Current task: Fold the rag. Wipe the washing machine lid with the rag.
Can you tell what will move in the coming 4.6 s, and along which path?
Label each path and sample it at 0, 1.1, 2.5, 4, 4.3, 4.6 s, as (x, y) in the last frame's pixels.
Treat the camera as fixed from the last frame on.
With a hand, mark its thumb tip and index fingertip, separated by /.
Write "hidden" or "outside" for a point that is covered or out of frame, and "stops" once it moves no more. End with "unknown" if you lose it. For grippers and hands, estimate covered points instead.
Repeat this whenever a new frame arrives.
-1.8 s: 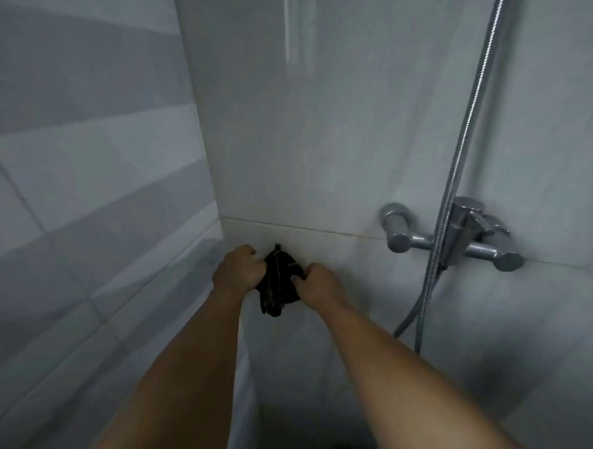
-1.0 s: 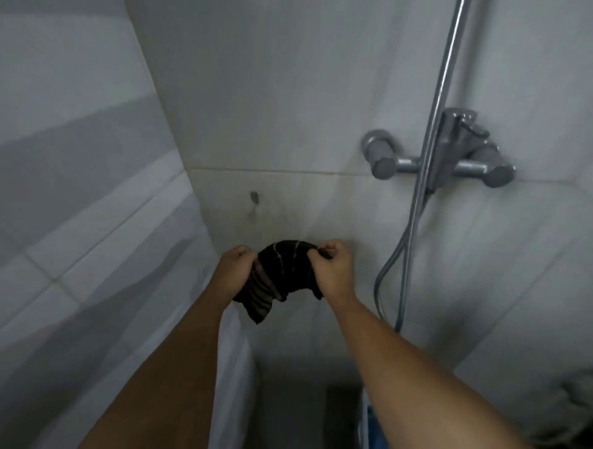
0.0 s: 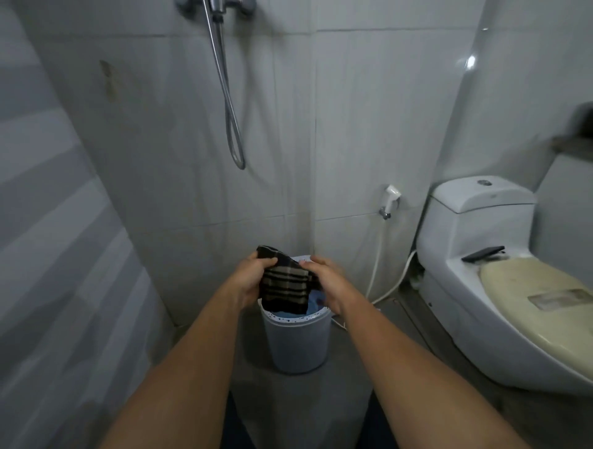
dark plaid rag: (284, 282) (287, 271) (297, 291) (268, 257) (265, 274) (270, 260)
left hand: (278, 264)/(280, 257) (273, 250)/(267, 251) (262, 274)/(261, 286) (258, 298)/(262, 295) stops
right hand: (296, 263)/(302, 261) (294, 254)/(298, 255) (296, 290)/(289, 292) (275, 265)/(272, 257) (274, 286)/(269, 273) (277, 272)/(275, 261)

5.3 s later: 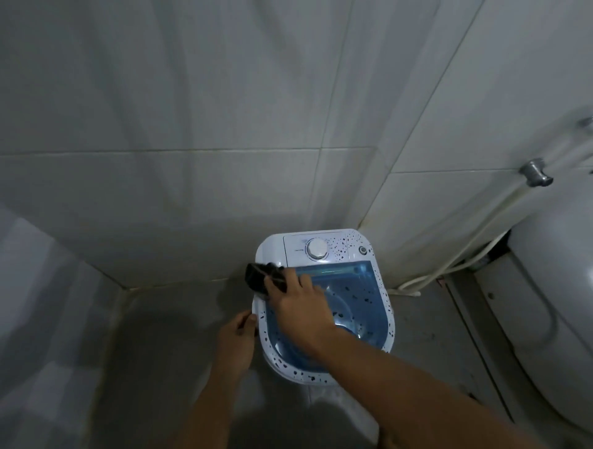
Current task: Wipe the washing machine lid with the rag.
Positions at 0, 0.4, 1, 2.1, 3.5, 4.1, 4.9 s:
dark plaid rag: (264, 279) (254, 259) (338, 240) (360, 235) (374, 277) (386, 316) (369, 363)
left hand: (254, 316)/(266, 316) (254, 316)/(264, 316) (254, 316)/(261, 311) (252, 315)/(259, 313) (244, 319)/(252, 315) stops
right hand: (282, 305)/(271, 277) (274, 276)/(263, 254) (349, 260)/(345, 247) (371, 251)/(367, 242) (379, 295)/(375, 276) (385, 338)/(388, 312) (359, 388)/(371, 360)

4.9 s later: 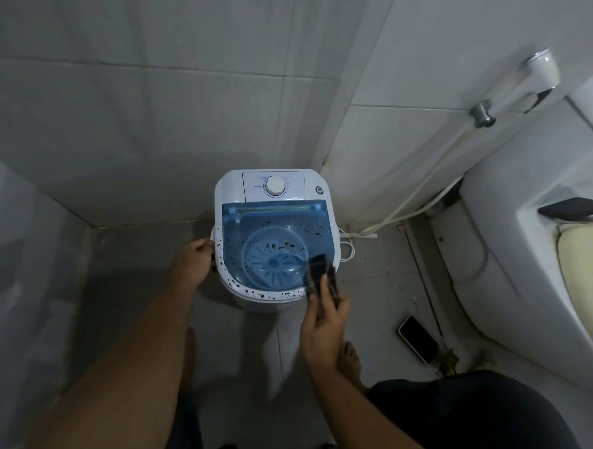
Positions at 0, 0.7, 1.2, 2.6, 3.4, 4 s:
dark plaid rag: (321, 278) (262, 296) (234, 289) (213, 203) (212, 244) (287, 198)
left hand: (210, 243)/(216, 241) (211, 243)/(217, 242) (211, 244)/(220, 242) (177, 225)/(216, 244) (189, 228)/(216, 245) (213, 244)/(218, 246)
right hand: (310, 297)/(322, 275) (275, 320)/(264, 293) (248, 313)/(236, 287) (235, 216)/(218, 200) (240, 261)/(221, 240) (288, 212)/(293, 200)

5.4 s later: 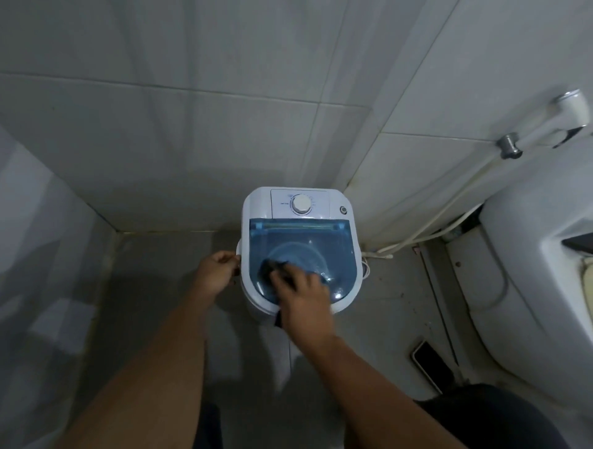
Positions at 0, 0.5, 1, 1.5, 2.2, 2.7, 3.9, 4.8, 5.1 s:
dark plaid rag: (276, 276) (299, 306) (271, 290) (329, 292) (265, 295) (262, 187) (262, 244) (357, 284) (270, 335)
left hand: (239, 257)/(242, 259) (239, 258)/(242, 259) (240, 257)/(242, 258) (240, 258)/(242, 258) (241, 258)/(243, 259) (242, 260)/(243, 259) (221, 264)/(238, 258) (230, 268)/(244, 259) (235, 269)/(244, 258)
right hand: (284, 302)/(277, 272) (307, 327)/(299, 298) (277, 316)/(272, 286) (327, 313)/(328, 287) (271, 320)/(265, 293) (274, 199)/(264, 182) (271, 239)/(257, 224) (357, 290)/(361, 272) (275, 351)/(267, 325)

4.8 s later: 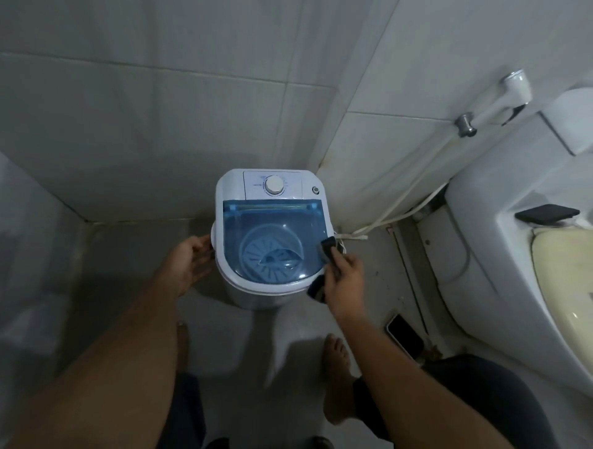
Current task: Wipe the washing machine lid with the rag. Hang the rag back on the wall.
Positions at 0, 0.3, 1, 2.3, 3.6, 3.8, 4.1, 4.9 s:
dark plaid rag: (329, 259) (246, 309) (333, 214) (303, 178) (243, 198) (229, 245) (261, 277) hidden
left hand: (204, 249)/(219, 239) (210, 250)/(219, 239) (216, 244)/(216, 238) (215, 243)/(214, 235) (197, 253)/(216, 242) (193, 241)/(216, 242) (219, 238)/(226, 246) unknown
right hand: (329, 264)/(332, 248) (251, 324)/(242, 300) (332, 226)/(333, 209) (306, 176)/(305, 169) (257, 219)/(245, 196) (241, 262)/(227, 242) (264, 287)/(250, 260) unknown

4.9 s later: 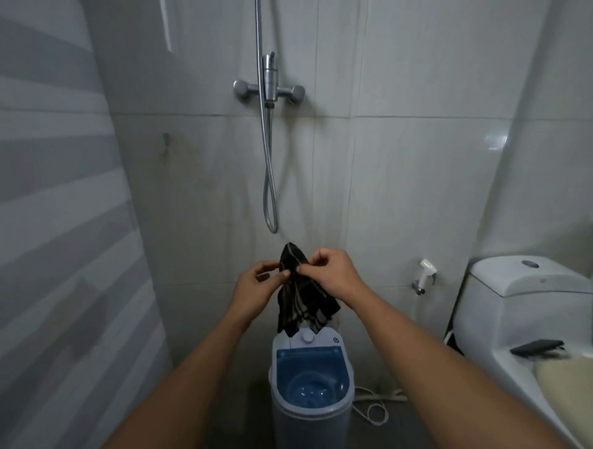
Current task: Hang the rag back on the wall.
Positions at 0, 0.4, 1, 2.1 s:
dark plaid rag: (302, 292) (300, 263) (207, 208) (170, 170)
left hand: (289, 270)/(284, 265) (289, 256)/(278, 250) (179, 177)/(193, 173) (161, 164)/(159, 144)
right hand: (299, 269)/(308, 271) (294, 227)/(305, 230) (214, 184)/(215, 180) (173, 154)/(172, 148)

